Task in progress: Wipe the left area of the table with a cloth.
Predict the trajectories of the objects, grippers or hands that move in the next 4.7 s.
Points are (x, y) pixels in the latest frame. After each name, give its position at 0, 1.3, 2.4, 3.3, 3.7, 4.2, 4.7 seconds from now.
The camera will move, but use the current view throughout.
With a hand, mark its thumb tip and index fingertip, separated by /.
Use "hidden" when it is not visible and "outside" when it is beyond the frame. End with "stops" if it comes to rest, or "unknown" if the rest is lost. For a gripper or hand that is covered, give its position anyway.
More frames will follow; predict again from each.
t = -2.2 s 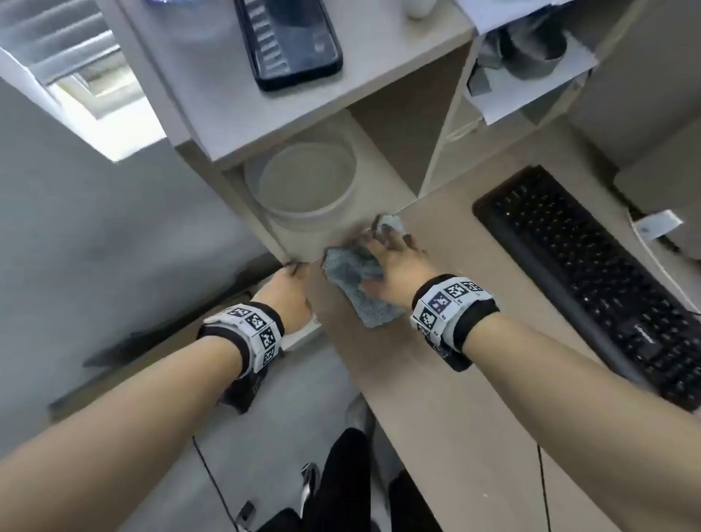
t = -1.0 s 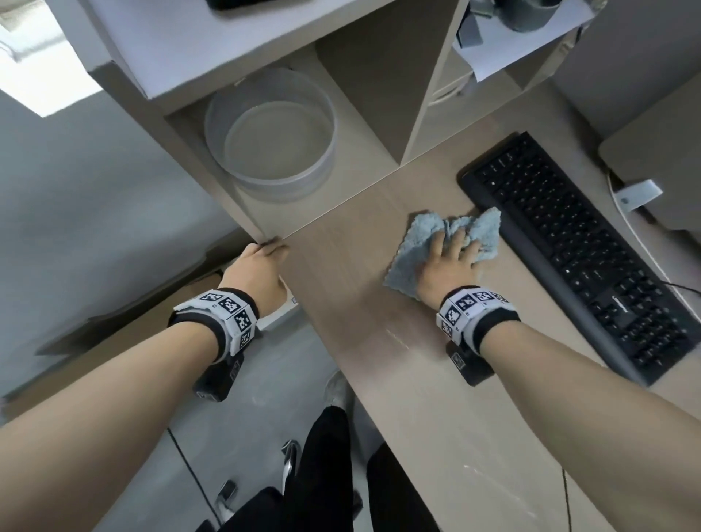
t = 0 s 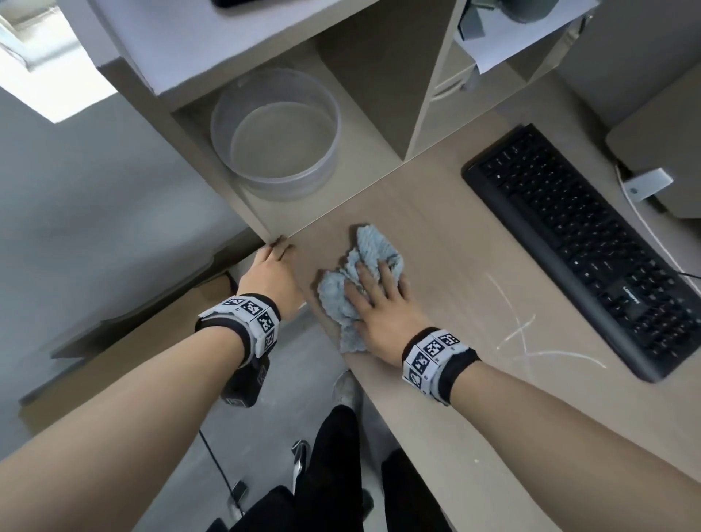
light blue cloth: (356, 283) (376, 305) (336, 278) (501, 352) (512, 340) (494, 346) (494, 353)
left hand: (296, 276)/(295, 242) (302, 305)/(317, 261) (284, 304)/(289, 267) (366, 354)/(367, 317) (366, 357)/(366, 323) (359, 354)/(371, 316) (353, 368)/(373, 318)
right hand: (355, 322)/(351, 283) (361, 348)/(364, 300) (334, 320)/(330, 288) (497, 379)/(499, 338) (501, 367)/(510, 322) (478, 370)/(484, 327) (477, 375)/(488, 336)

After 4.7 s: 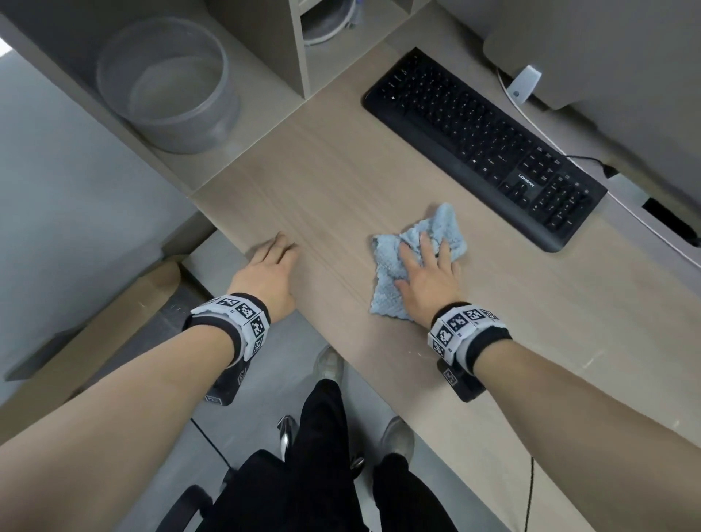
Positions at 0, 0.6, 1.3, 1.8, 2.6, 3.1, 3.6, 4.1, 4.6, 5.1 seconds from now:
light blue cloth: (412, 255) (417, 308) (457, 319) (411, 328) (340, 300) (570, 361) (574, 367) (479, 305) (578, 313) (691, 367)
left hand: (283, 291)/(295, 244) (293, 322)/(302, 282) (310, 345)/(318, 299) (303, 344)/(318, 298) (289, 320)/(282, 281) (408, 350)/(422, 306) (418, 322)/(429, 295) (403, 273)/(421, 245) (484, 272)/(504, 250) (565, 290)/(588, 271)
right hand: (399, 277)/(405, 242) (414, 337)/(408, 303) (451, 346)/(449, 309) (413, 357)/(402, 322) (344, 336)/(326, 303) (546, 380)/(566, 347) (552, 386)/(570, 353) (470, 339)/(469, 299) (545, 327)/(574, 302) (661, 371)/(689, 360)

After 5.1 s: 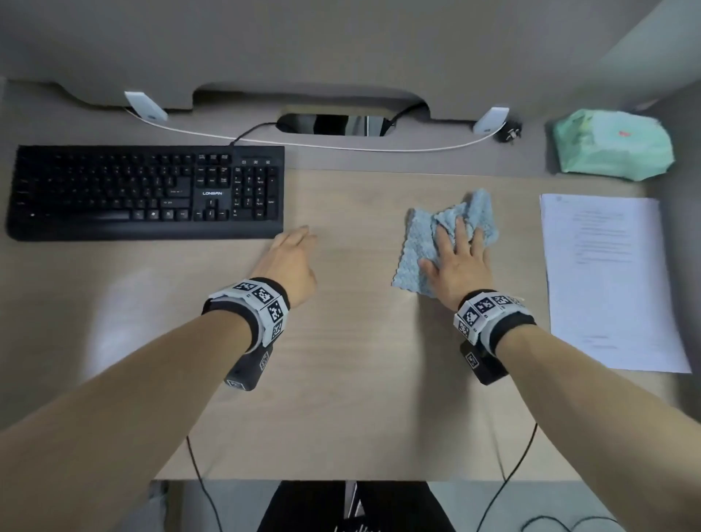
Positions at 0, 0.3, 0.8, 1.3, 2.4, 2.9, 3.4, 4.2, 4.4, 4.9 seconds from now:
light blue cloth: (441, 236) (448, 204) (474, 202) (480, 280) (504, 319) (497, 259) (475, 339) (480, 355) (396, 358) (442, 372)
left hand: (301, 266)/(314, 230) (314, 259)/(324, 227) (320, 254)/(325, 229) (317, 270)/(327, 230) (332, 299)/(352, 268) (341, 285)/(354, 267) (341, 292)/(354, 268) (323, 313)/(346, 282) (321, 324)/(346, 288) (289, 346)/(309, 321)
right hand: (424, 258)/(442, 229) (426, 220)/(444, 192) (456, 224)/(465, 194) (465, 298)/(480, 278) (467, 343)/(507, 308) (493, 297)/(495, 257) (457, 379)/(473, 340) (452, 383)/(470, 348) (364, 391)/(378, 355) (407, 399)/(427, 361)

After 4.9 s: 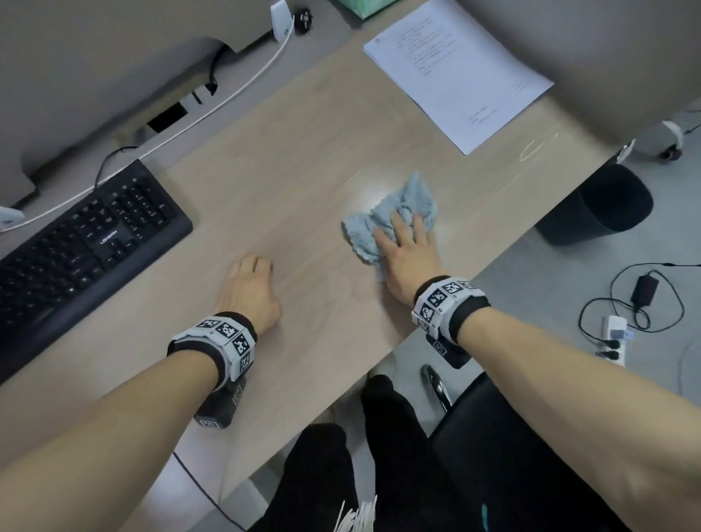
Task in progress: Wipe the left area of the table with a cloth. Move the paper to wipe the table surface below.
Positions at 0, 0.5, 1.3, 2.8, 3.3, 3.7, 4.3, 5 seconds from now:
light blue cloth: (392, 223) (365, 291) (296, 366) (557, 131) (552, 161) (488, 182) (466, 221) (466, 221)
left hand: (264, 298)/(268, 270) (220, 355)/(233, 318) (224, 372)/(234, 321) (387, 195)/(394, 167) (390, 195)/(394, 173) (390, 196)/(397, 172) (399, 173)/(400, 160) (442, 116)/(444, 110)
right hand: (385, 265)/(377, 226) (362, 347)/(347, 300) (270, 431)/(273, 381) (537, 153)/(550, 129) (544, 185)/(549, 162) (476, 216)/(486, 186) (490, 146)/(501, 134) (527, 87)/(538, 86)

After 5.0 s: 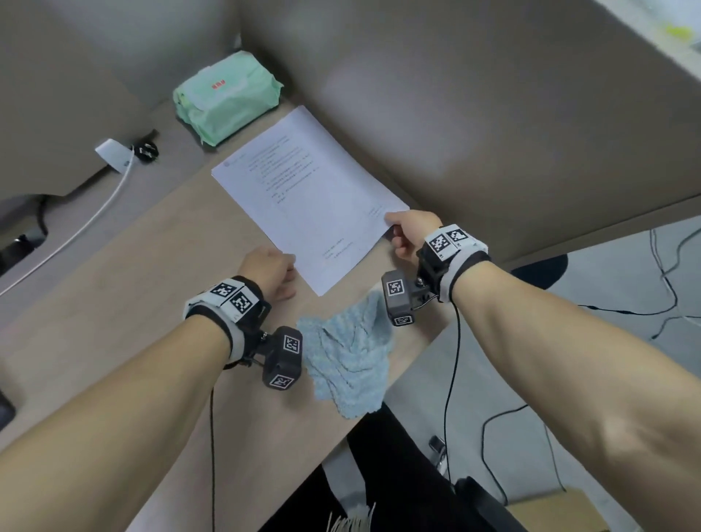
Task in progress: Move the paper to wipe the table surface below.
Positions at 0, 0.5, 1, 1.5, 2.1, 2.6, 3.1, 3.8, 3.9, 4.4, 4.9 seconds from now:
light blue cloth: (348, 353) (348, 353) (347, 329) (347, 317) (316, 215) (297, 181) (308, 161) (333, 165) (349, 178) (322, 205) (341, 237)
printed white paper sheets: (308, 197) (253, 244) (124, 326) (122, 328) (114, 332) stops
left hand: (295, 262)/(293, 262) (227, 288)/(228, 291) (85, 397)/(86, 391) (128, 344)/(103, 334) (206, 282)/(193, 266) (193, 280)/(189, 272) (197, 259)/(181, 243) (220, 262)/(192, 245) (221, 263)/(192, 244) (213, 276)/(194, 248) (208, 283)/(195, 250)
right hand: (386, 223)/(395, 225) (334, 282)/(330, 278) (305, 335)/(327, 327) (328, 355)/(329, 329) (309, 255)/(298, 205) (295, 220)/(281, 178) (296, 182)/(294, 155) (327, 183)/(330, 155) (338, 200)/(345, 169) (310, 242)/(313, 201) (320, 273)/(331, 235)

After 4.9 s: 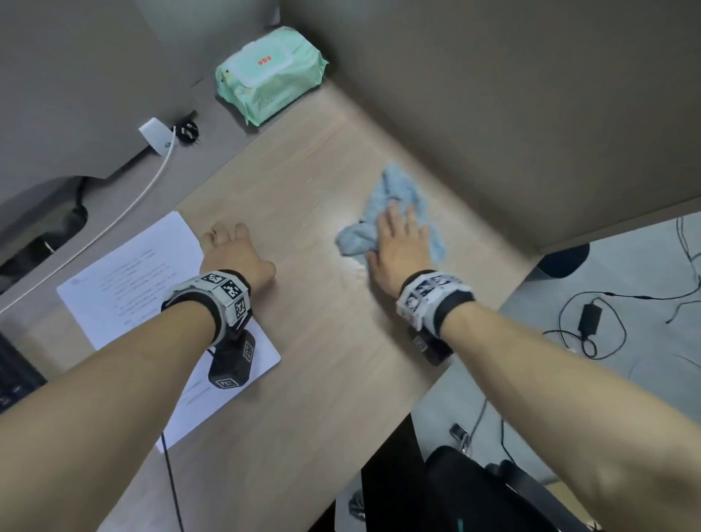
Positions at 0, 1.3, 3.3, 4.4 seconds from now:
light blue cloth: (389, 219) (281, 181) (333, 364) (333, 364)
printed white paper sheets: (162, 321) (162, 321) (152, 313) (363, 182)
left hand: (259, 267)/(241, 234) (252, 262)/(240, 226) (118, 365)/(126, 370) (321, 221)/(321, 221)
right hand: (371, 256)/(380, 217) (289, 216)/(277, 190) (232, 310)/(222, 304) (415, 176)/(412, 166)

